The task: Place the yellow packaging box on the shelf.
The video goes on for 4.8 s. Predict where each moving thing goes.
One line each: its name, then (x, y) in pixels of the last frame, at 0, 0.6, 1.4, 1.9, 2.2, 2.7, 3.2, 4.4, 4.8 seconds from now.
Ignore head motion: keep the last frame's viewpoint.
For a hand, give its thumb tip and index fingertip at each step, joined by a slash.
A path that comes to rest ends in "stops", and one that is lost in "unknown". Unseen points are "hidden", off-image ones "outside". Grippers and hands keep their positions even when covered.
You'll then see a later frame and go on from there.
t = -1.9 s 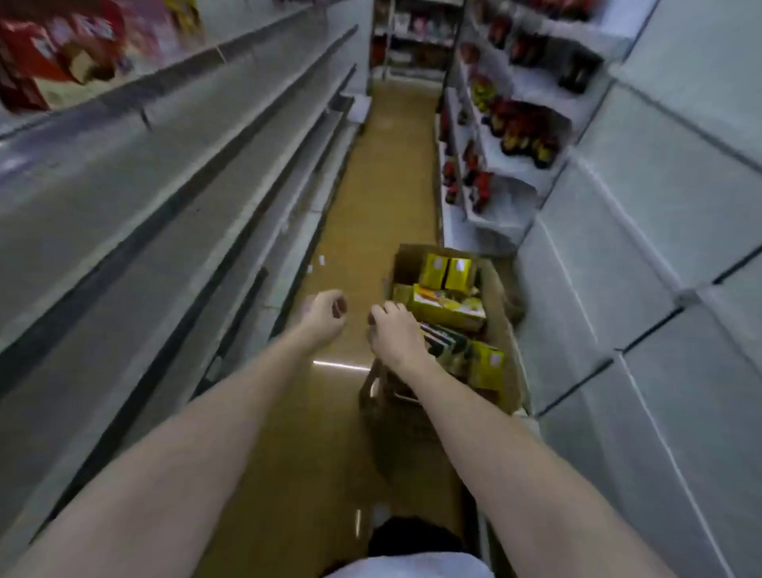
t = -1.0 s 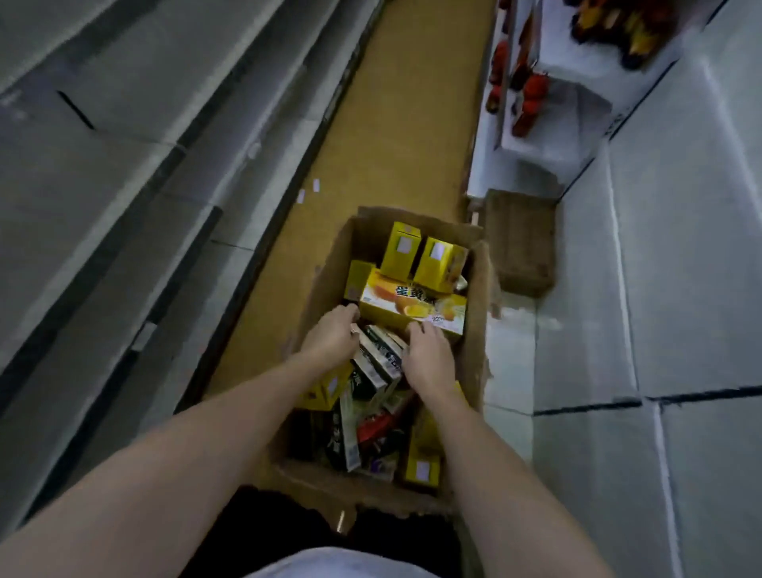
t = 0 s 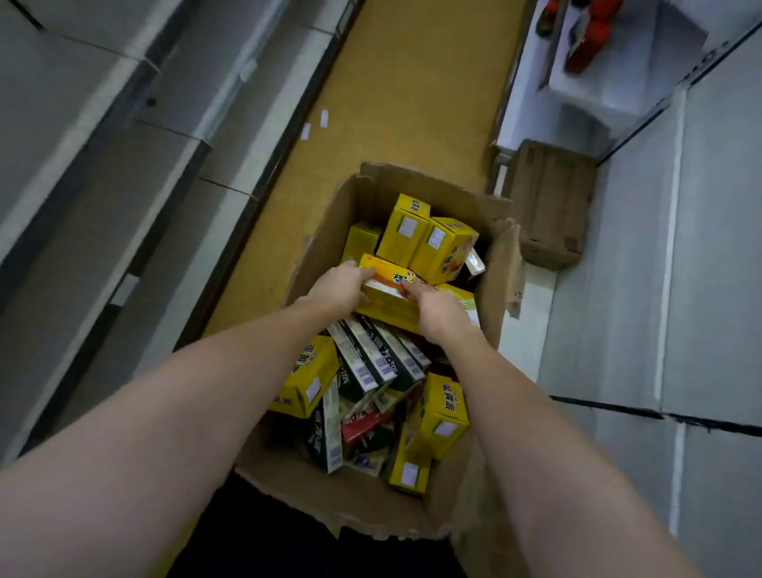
yellow egg-yolk pie box: (391, 293) (353, 291) outside outside hidden hidden hidden hidden hidden
left hand: (362, 298)/(372, 275) (331, 332)/(335, 263) outside unknown
right hand: (432, 316)/(401, 280) (360, 335)/(371, 277) outside unknown

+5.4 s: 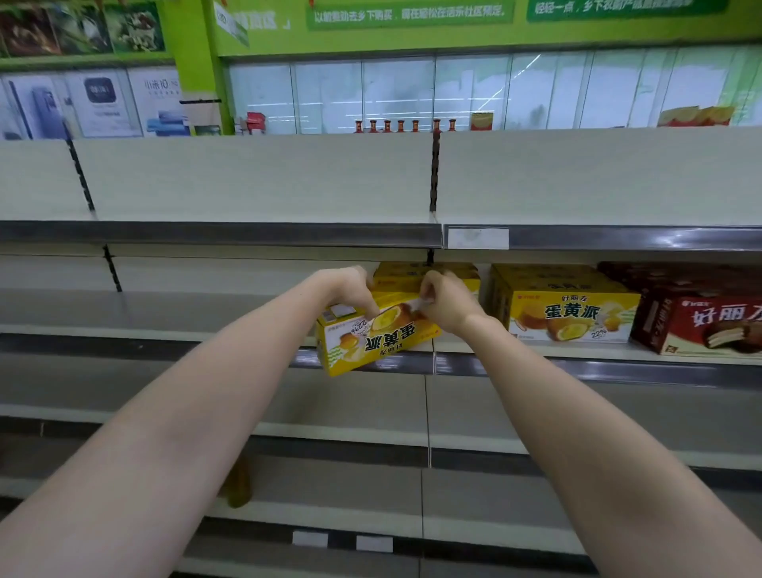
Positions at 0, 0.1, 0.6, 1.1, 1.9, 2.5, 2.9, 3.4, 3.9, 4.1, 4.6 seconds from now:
yellow egg-yolk pie box: (380, 333) (380, 330) (405, 320) (399, 301) (412, 305) (424, 321) (429, 351) (462, 363) (451, 329) (438, 325) (427, 310)
left hand: (378, 324)/(368, 291) (374, 323)/(374, 285) (409, 311)/(404, 282) (396, 281)/(382, 270) (413, 289)/(398, 274) (422, 303)/(407, 279) (409, 327)/(406, 316) (413, 327)/(436, 290) (405, 309)/(417, 284) (404, 328)/(402, 300) (402, 325)/(402, 284)
right hand: (423, 306)/(421, 294) (416, 305)/(420, 283) (420, 310)/(425, 286) (431, 304)/(444, 303) (416, 321)/(417, 313) (429, 334)/(433, 326) (429, 360)/(450, 336) (439, 354)/(457, 308) (441, 322)/(434, 286) (441, 325)/(436, 291) (446, 322)/(451, 283)

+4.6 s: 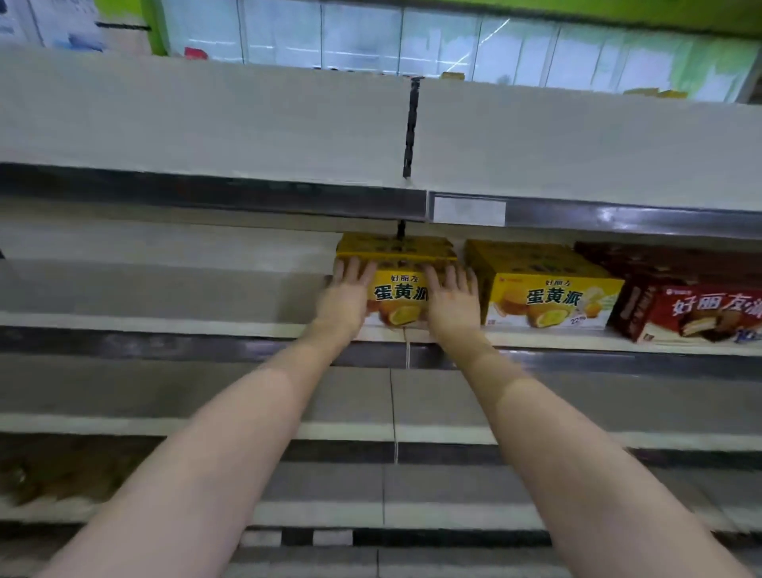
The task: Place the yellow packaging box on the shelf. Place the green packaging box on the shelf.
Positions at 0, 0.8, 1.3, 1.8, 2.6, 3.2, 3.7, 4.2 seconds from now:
left hand: (370, 310)/(371, 261) (424, 302)/(440, 274) outside unknown
right hand: (420, 307)/(427, 262) (467, 309)/(469, 285) outside unknown

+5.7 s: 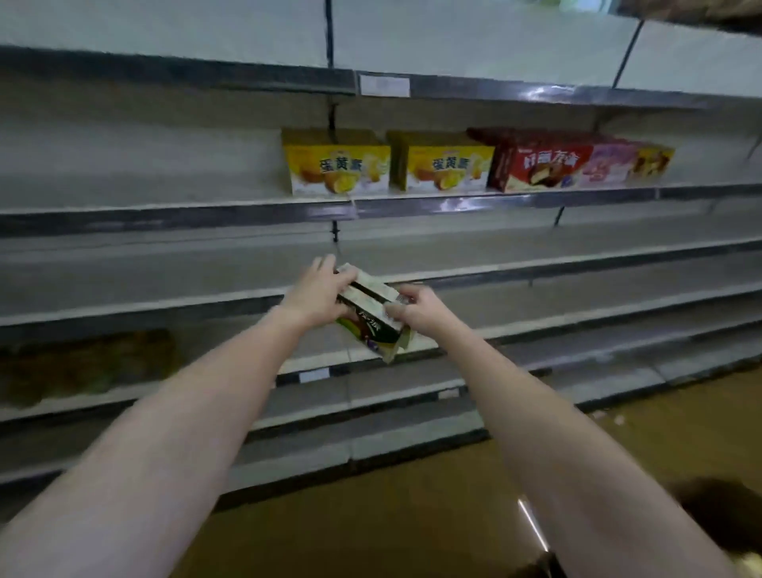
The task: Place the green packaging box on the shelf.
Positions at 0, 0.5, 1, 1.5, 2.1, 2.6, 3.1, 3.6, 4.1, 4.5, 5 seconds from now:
dark green pie box: (369, 319) (214, 236) (156, 168) (167, 170) (175, 160) (177, 156) (183, 155) (181, 155) (166, 155) (152, 156) (150, 155)
dark green pie box: (380, 296) (211, 194) (221, 161) (229, 159) (237, 152) (239, 151) (244, 150) (243, 149) (229, 149) (217, 149) (215, 150)
left hand: (354, 310)/(354, 275) (181, 231)/(163, 200) (139, 159)/(114, 140) (164, 176)/(140, 138) (163, 163)/(149, 132) (166, 160)/(153, 126) (169, 155)/(165, 123) (178, 161)/(176, 126) (165, 162)/(162, 124) (151, 159)/(149, 125) (138, 149)/(130, 127)
right hand: (388, 312)/(392, 296) (230, 208)/(236, 196) (233, 149)/(233, 139) (241, 152)/(241, 133) (240, 154)/(232, 127) (245, 153)/(238, 124) (236, 156)/(230, 125) (243, 154)/(234, 126) (223, 147)/(220, 128) (212, 148)/(208, 127) (208, 147)/(206, 123)

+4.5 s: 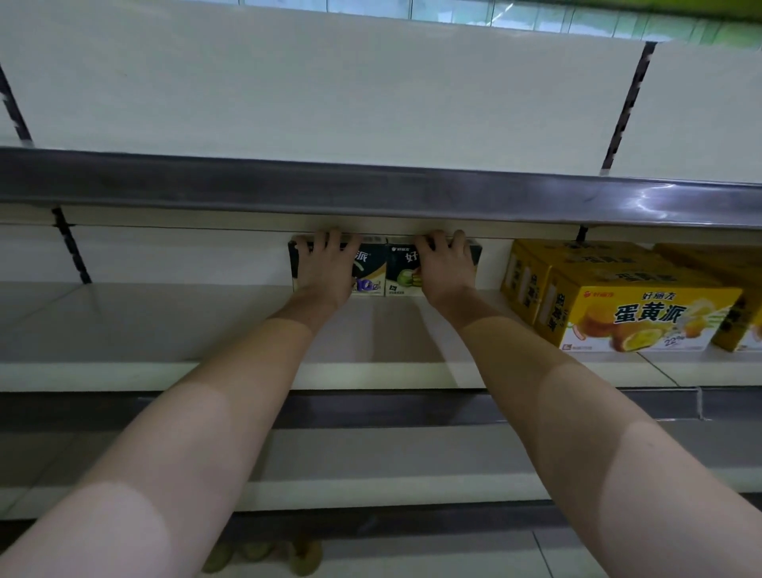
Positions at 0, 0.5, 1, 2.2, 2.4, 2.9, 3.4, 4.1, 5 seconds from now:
dark green pie box: (432, 268) (432, 269) (425, 280) (452, 277) (451, 276) (455, 275) stops
left hand: (346, 277)/(353, 234) (334, 264)/(329, 236) (329, 256)/(324, 236) (419, 275)/(407, 247) (420, 277)/(407, 248) (423, 277)/(407, 274) (451, 292)/(450, 295) outside unknown
right hand: (427, 266)/(423, 238) (422, 266)/(423, 233) (410, 268)/(414, 246) (478, 269)/(499, 252) (477, 271)/(500, 250) (489, 275)/(507, 266) (514, 302)/(511, 298) outside unknown

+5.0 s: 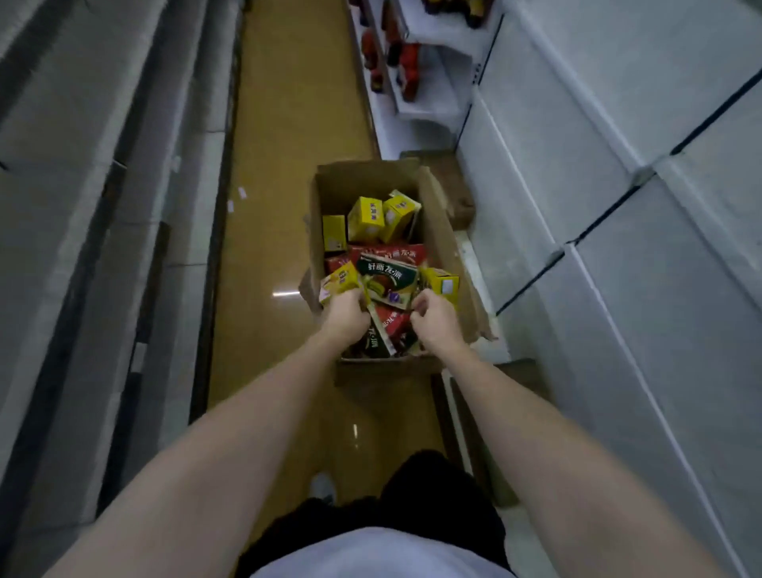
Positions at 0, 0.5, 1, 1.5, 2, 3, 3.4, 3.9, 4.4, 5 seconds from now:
dark green pie box: (387, 280) (385, 255) (381, 263) (389, 254) (326, 267) hidden hidden hidden hidden hidden
dark green pie box: (377, 331) (386, 327) (376, 310) (379, 290) (310, 329) hidden hidden hidden hidden hidden
left hand: (363, 310)/(365, 307) (379, 305)/(374, 299) (385, 324)/(374, 303) (400, 312)/(385, 286) (304, 312)/(253, 251) unknown
right hand: (414, 314)/(413, 309) (400, 270)/(397, 263) (384, 283)/(392, 273) (394, 269)/(404, 257) (332, 269)/(341, 247) unknown

